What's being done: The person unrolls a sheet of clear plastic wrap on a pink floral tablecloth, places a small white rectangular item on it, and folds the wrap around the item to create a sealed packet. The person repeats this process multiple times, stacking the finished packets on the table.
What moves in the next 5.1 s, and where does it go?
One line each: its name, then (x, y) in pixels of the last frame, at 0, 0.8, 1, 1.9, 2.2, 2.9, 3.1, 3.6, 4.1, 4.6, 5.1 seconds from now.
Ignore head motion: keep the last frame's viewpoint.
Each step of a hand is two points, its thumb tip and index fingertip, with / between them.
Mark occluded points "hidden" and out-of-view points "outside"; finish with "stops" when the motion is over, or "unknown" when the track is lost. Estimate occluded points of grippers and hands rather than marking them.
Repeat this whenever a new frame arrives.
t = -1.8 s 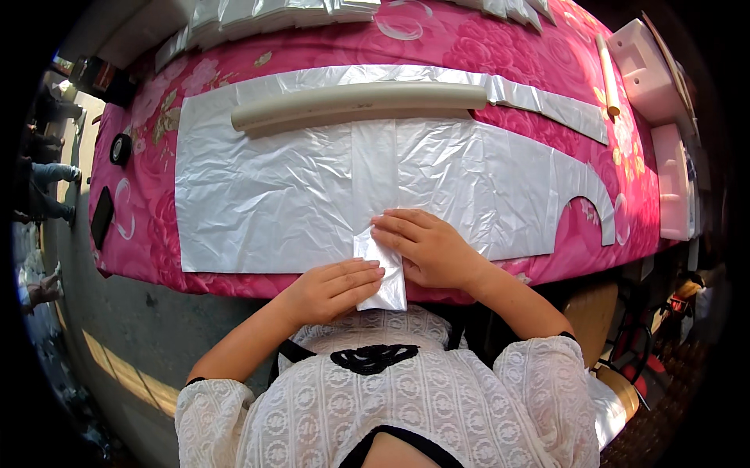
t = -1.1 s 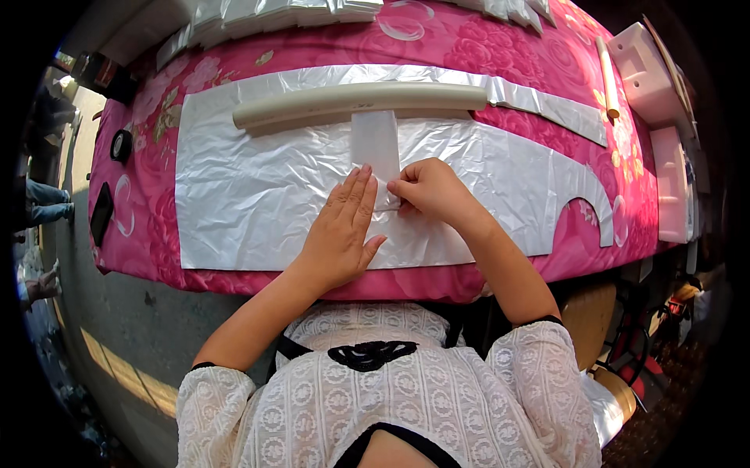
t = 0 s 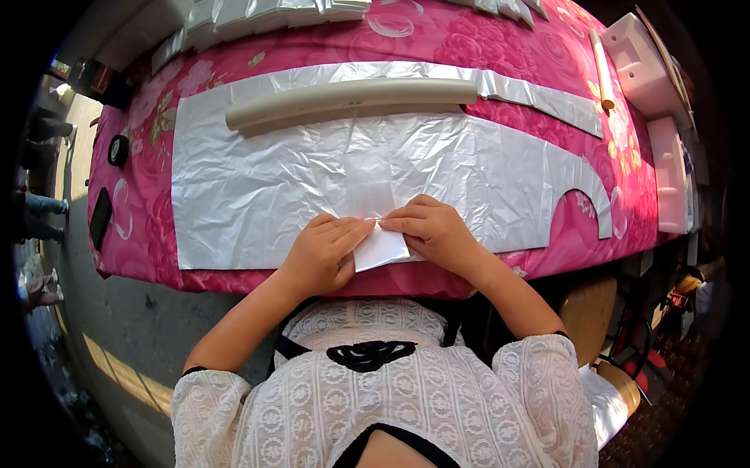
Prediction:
off-white plastic pipe: (352, 95) (352, 95) (352, 95) (352, 95) (352, 95) (362, 128) (367, 185) (429, 198) (440, 191) stops
folded white plastic apron: (376, 229) (381, 193) (382, 194) (332, 266) (315, 292) (422, 25) stops
thin white plastic apron: (330, 181) (330, 181) (330, 181) (330, 181) (330, 181) (330, 181) (330, 181) (455, 163) (446, 201) (342, 174) (368, 205)
left hand: (351, 251)/(368, 220) (396, 219)/(379, 161) (405, 223)/(368, 161) (307, 305)/(317, 301) (306, 304)/(304, 292) (338, 263)/(341, 229) (391, 238)/(382, 176) (457, 250)/(463, 195) (363, 203)/(367, 203) (233, 198)/(233, 189) (340, 212)/(341, 217)
right hand: (400, 234)/(388, 222) (385, 181)/(395, 198) (381, 181)/(395, 199) (289, 302)/(277, 261) (329, 273)/(335, 269) (426, 165)/(424, 127) (416, 241)/(417, 204) (587, 191)/(591, 185) (401, 299)/(407, 267) (434, 295)/(456, 295) (384, 242)/(390, 238)

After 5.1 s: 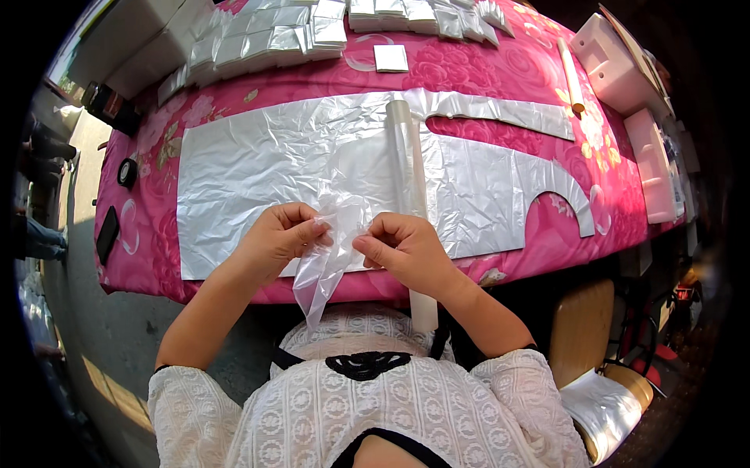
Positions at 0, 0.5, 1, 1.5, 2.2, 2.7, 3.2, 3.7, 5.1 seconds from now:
off-white plastic pipe: (414, 208) (414, 208) (413, 212) (420, 213) (421, 210) (421, 210) (421, 210) (405, 212) (215, 206)
thin white plastic apron: (342, 216) (378, 195) (370, 191) (370, 191) (395, 166) (401, 129) (324, 173) (330, 187) (228, 169)
left hand: (318, 223)/(320, 227) (223, 213)/(227, 205) (337, 207)/(347, 167) (397, 227)/(394, 183) (395, 229)/(392, 184) (330, 152)/(397, 171) (246, 206)/(249, 196) (177, 219)/(168, 200) (222, 329)/(258, 282)
right hand: (355, 245)/(363, 243) (601, 205)/(599, 209) (413, 319)/(427, 312) (417, 243)/(437, 252) (572, 102)/(567, 93) (349, 180)/(328, 143) (323, 277)/(292, 246) (406, 253)/(391, 210) (191, 172)/(200, 156)

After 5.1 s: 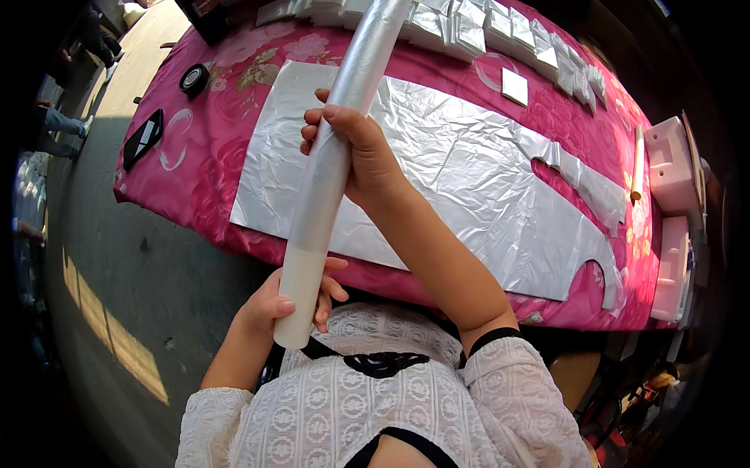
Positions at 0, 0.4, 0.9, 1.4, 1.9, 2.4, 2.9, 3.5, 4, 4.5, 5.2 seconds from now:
off-white plastic pipe: (333, 158) (419, 183) (416, 200) (385, 247) (368, 267) (323, 307) (427, 209) (427, 220) (504, 198) (454, 137) (456, 136)
thin white plastic apron: (343, 123) (426, 136) (436, 163) (407, 223) (403, 234) (474, 190) (444, 174) (448, 183) (439, 207) (434, 211) (434, 232)
left hand: (297, 300)/(339, 255) (388, 303)/(409, 271) (389, 284)/(398, 272) (356, 284)/(368, 295) (346, 313)/(349, 305) (274, 343)/(280, 332) (408, 277)/(429, 233) (419, 318)/(431, 259) (412, 303)/(436, 252) (407, 298)/(435, 276) (406, 285)/(434, 246)
right hand: (327, 109)/(322, 95) (435, 142)/(410, 117) (421, 166)/(417, 156) (470, 144)/(466, 143) (455, 175)/(457, 185) (541, 148)/(538, 152) (481, 132)/(481, 137) (457, 249)/(454, 216) (525, 245)/(535, 213) (483, 158)/(475, 132) (448, 265)/(436, 244)

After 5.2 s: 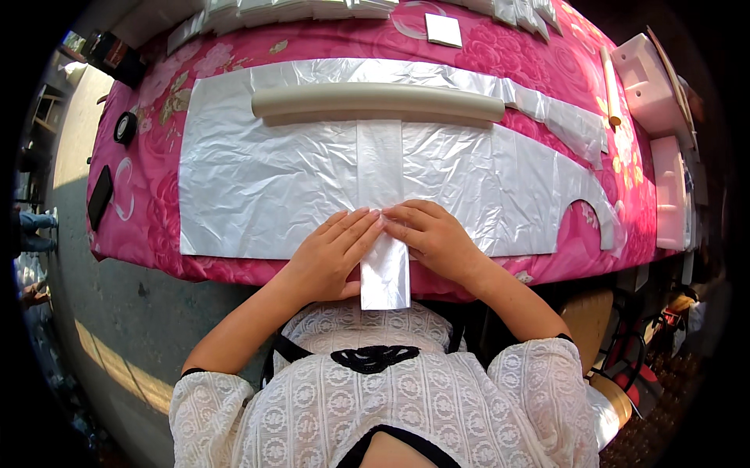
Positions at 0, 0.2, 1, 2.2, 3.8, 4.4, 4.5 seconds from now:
thin white plastic apron: (382, 211) (387, 211) (380, 169) (377, 186) (366, 255) (448, 38) (448, 37)
left hand: (365, 274)/(382, 227) (368, 251)/(374, 208) (372, 223)/(378, 182) (363, 201)/(329, 158) (311, 281)/(312, 263) (323, 257)/(333, 241) (324, 257)/(334, 241)
right hand: (407, 243)/(386, 223) (408, 223)/(395, 211) (398, 203)/(389, 169) (391, 184)/(405, 204) (378, 235)/(380, 230) (459, 45)/(467, 49) (456, 44)/(466, 44)

